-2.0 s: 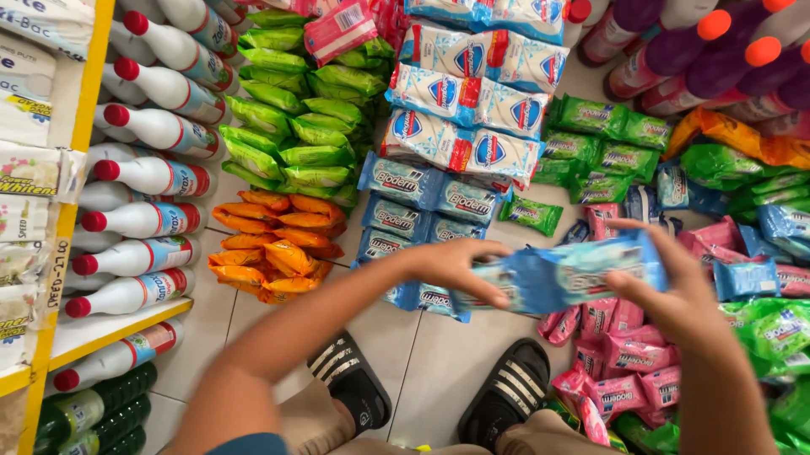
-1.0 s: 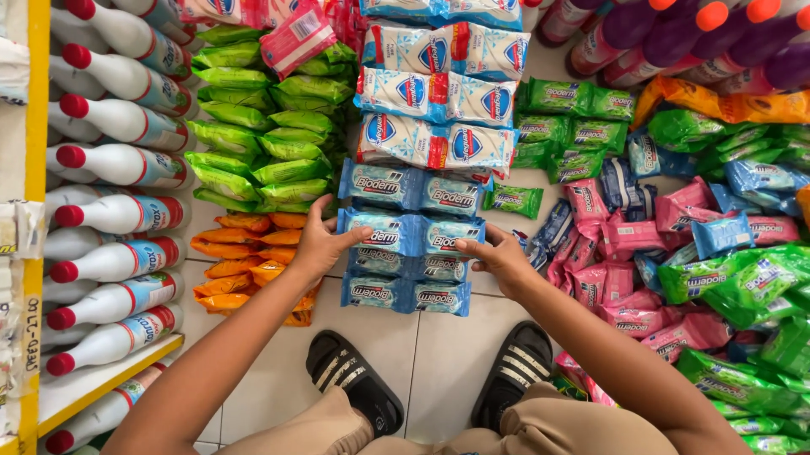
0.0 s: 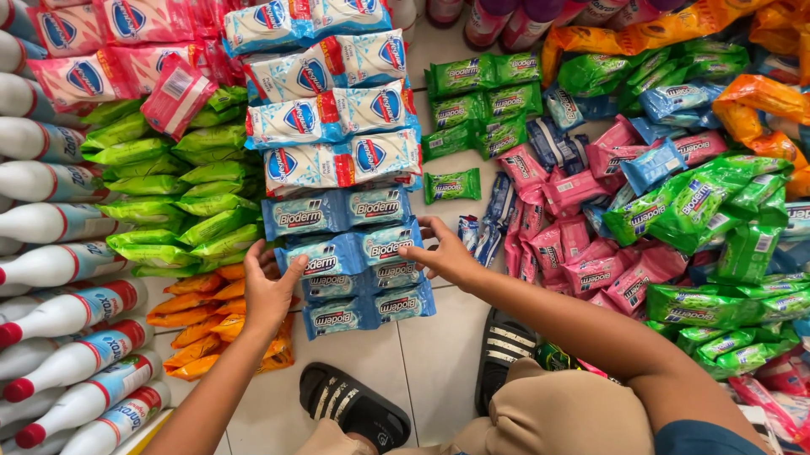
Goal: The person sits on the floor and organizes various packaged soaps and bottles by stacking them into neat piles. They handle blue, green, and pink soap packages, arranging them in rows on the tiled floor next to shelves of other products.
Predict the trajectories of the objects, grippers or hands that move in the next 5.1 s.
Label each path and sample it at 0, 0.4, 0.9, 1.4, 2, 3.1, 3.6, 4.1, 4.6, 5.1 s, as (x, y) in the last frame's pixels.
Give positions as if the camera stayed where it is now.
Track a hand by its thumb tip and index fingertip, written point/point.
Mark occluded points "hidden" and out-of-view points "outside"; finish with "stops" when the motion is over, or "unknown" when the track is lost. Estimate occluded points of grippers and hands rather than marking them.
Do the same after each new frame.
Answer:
blue Bioderm soap multipack: (351, 252) (358, 253) (377, 255) stops
green Bioderm soap twin pack: (475, 139) (475, 139) (475, 139) (486, 134) (502, 109) (500, 105) (499, 102) (520, 104) stops
single green soap packet: (452, 186) (452, 186) (452, 186) (452, 186) (452, 186) (452, 186) (452, 186) (463, 197) (478, 110) (490, 106)
left hand: (303, 259)/(263, 240) (303, 259)/(255, 238) (512, 207)/(503, 166) (455, 150)/(445, 119) (466, 135)/(465, 101) (471, 115)/(478, 98) (482, 126)/(483, 110) (451, 186)/(444, 176) (469, 120)/(468, 99) (480, 112)/(479, 74)
right hand: (402, 251)/(413, 224) (412, 254)/(421, 224) (532, 145)/(539, 130) (515, 132)/(535, 112) (540, 94)/(545, 97) (538, 114)/(534, 80) (542, 114)/(540, 69) (487, 197)/(480, 162) (506, 113)/(499, 83) (507, 119)/(510, 78)

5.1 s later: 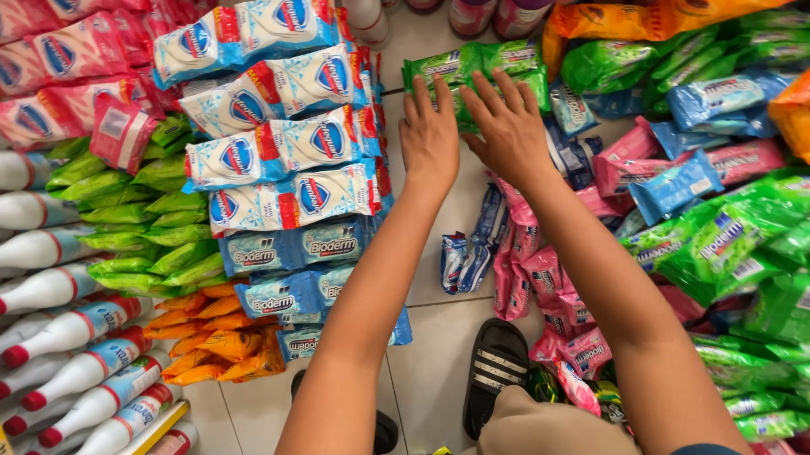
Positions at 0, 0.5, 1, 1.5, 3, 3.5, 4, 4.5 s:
strip of green soap packets: (719, 238) (719, 238) (770, 299) outside (442, 265) (491, 276) (458, 254) (406, 286)
dark blue soap packets: (571, 154) (571, 154) (571, 154) (571, 154) (571, 154) (571, 154) (561, 158) (551, 162)
left hand: (441, 124)/(435, 79) (688, 302)/(689, 251) (722, 373)/(725, 309) (612, 394)/(628, 338) outside (334, 368)/(300, 303) (473, 361)/(415, 291) (429, 364)/(387, 317)
right hand: (469, 137)/(466, 89) (803, 246)/outside (779, 332)/(766, 309) outside (487, 367)/(482, 323) (623, 382)/(631, 329) (448, 364)/(456, 307) (486, 183)/(531, 153)

